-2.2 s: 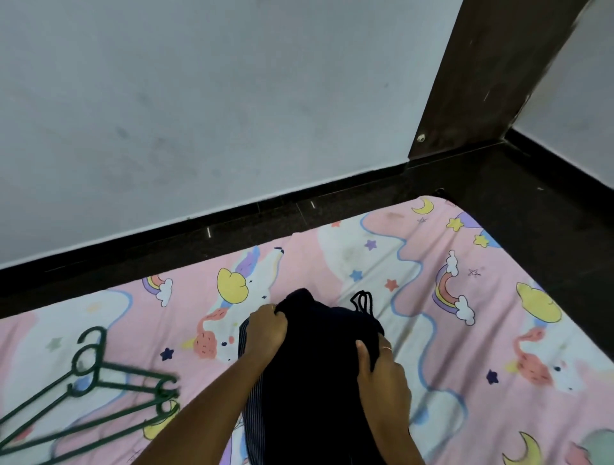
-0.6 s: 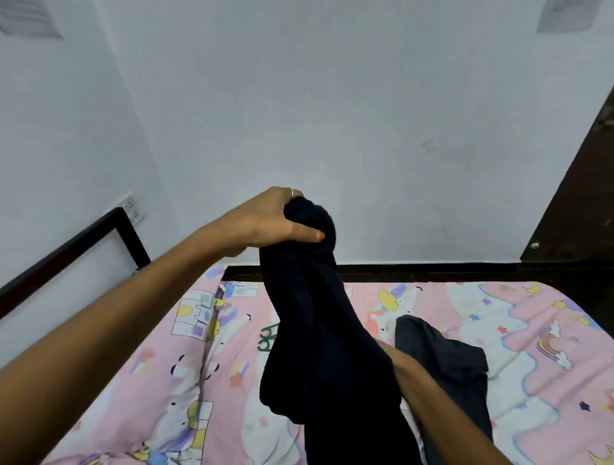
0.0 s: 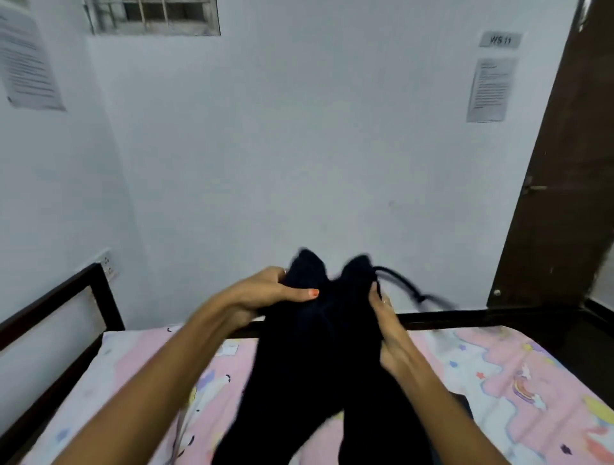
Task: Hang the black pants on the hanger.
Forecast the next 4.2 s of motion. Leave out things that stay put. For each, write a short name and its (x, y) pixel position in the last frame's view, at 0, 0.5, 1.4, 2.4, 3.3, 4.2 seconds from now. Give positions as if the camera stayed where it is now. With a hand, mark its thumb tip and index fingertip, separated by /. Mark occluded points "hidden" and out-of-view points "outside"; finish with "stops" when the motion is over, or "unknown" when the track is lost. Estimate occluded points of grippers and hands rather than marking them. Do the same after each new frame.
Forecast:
black pants: (321, 374) (332, 369) (366, 324) (367, 258) (467, 251) (366, 333)
left hand: (318, 300)/(314, 297) (296, 230)/(287, 226) (286, 146)/(256, 159) (380, 16)/(361, 29) (420, 295)/(400, 281) (332, 339)/(334, 330)
right hand: (362, 279)/(355, 276) (430, 284)/(421, 264) (420, 152)/(422, 157) (372, 66)/(382, 15) outside (475, 200)/(463, 174)

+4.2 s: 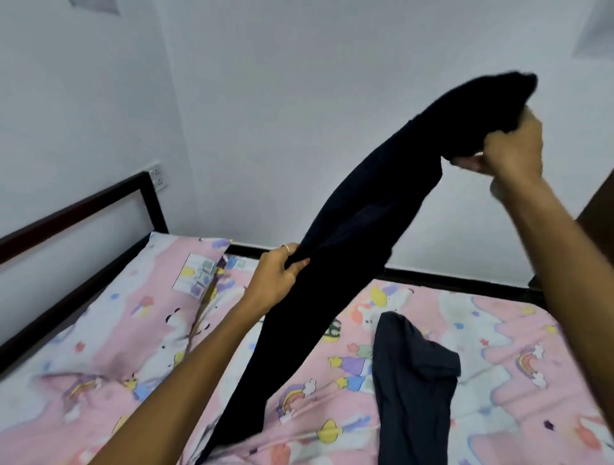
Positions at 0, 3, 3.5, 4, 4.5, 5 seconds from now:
black pants: (336, 259) hidden hidden (268, 226) (261, 211) (254, 208)
green plastic hanger: hidden hidden (351, 82) (260, 78) (224, 17) (268, 81)

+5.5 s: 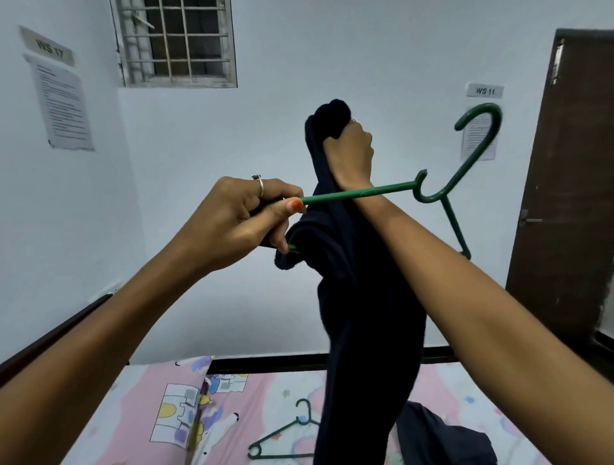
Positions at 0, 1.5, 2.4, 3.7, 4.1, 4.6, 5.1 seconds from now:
black pants: (369, 312) (365, 274) (358, 323) (479, 363) (480, 372) (493, 404) (514, 408)
green plastic hanger: (393, 206) (350, 194) (390, 200) (504, 205) (518, 216) (537, 218) (530, 231)
left hand: (296, 201)/(305, 213) (288, 188)/(289, 199) (304, 195)/(313, 209) (385, 210)/(399, 228) (410, 207)/(422, 227) (436, 207)/(440, 224) (423, 218)/(437, 234)
right hand: (338, 140)/(338, 134) (388, 224)/(376, 223) (328, 246)/(312, 233) (497, 231)/(485, 226) (537, 242)/(538, 237) (482, 299)/(484, 286) (535, 312)/(526, 295)

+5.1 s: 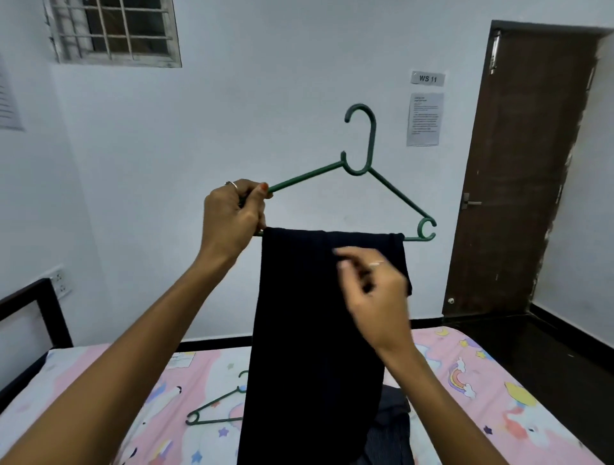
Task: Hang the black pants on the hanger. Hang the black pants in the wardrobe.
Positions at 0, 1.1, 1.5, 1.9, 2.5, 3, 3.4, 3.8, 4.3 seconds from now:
black pants: (317, 336) (325, 344) (328, 332) (302, 362) (312, 359) (353, 336) (403, 363) outside hidden
green plastic hanger: (347, 194) (316, 182) (317, 175) (342, 197) (337, 178) (375, 166) (450, 156) outside hidden
left hand: (260, 183)/(271, 197) (224, 182)/(235, 199) (220, 180)/(233, 197) (250, 186)/(260, 203) (239, 180)/(252, 198) (266, 165)/(278, 183) (314, 156)/(326, 177) (462, 185)/(475, 216) unknown
right hand: (343, 259)/(336, 246) (339, 220)/(329, 217) (377, 199)/(391, 198) (262, 260)/(288, 266) (255, 251)/(274, 261) (453, 175)/(478, 165) (568, 148)/(574, 170) unknown

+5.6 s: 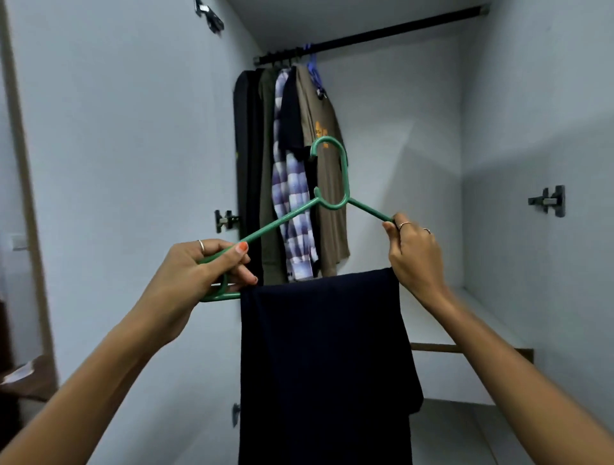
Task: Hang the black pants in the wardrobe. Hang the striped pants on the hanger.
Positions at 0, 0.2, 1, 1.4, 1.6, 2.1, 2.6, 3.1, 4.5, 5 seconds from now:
black pants: (326, 369) (331, 310) (365, 189) (342, 179) (333, 172) (329, 162) hidden hidden hidden hidden
green plastic hanger: (321, 230) (337, 199) (364, 106) (350, 105) (340, 99) (330, 80) (333, 85) (336, 90) hidden hidden
left hand: (245, 241)/(249, 261) (274, 198)/(276, 217) (339, 89)/(341, 101) (331, 86)/(327, 88) (320, 83)/(317, 83) (313, 58)/(313, 64) unknown
right hand: (389, 222)/(395, 235) (391, 197)/(396, 210) (370, 142)/(376, 131) (348, 157)/(347, 145) (338, 150)/(336, 139) (328, 138)/(327, 127) unknown

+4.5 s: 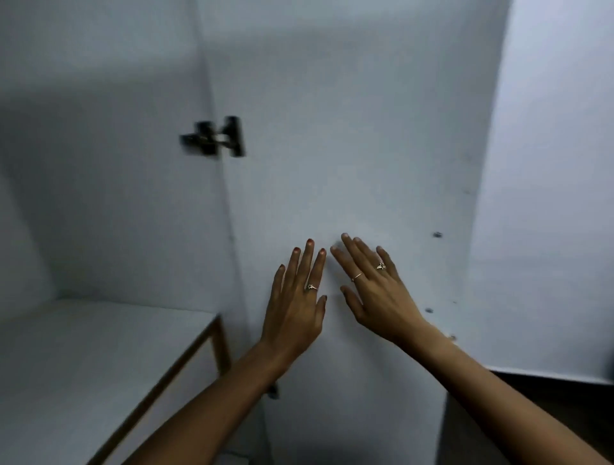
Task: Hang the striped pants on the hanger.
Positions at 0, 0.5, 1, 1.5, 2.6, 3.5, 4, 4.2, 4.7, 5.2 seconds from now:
left hand: (327, 296)/(320, 250) outside outside outside unknown
right hand: (345, 288)/(338, 249) outside outside outside unknown

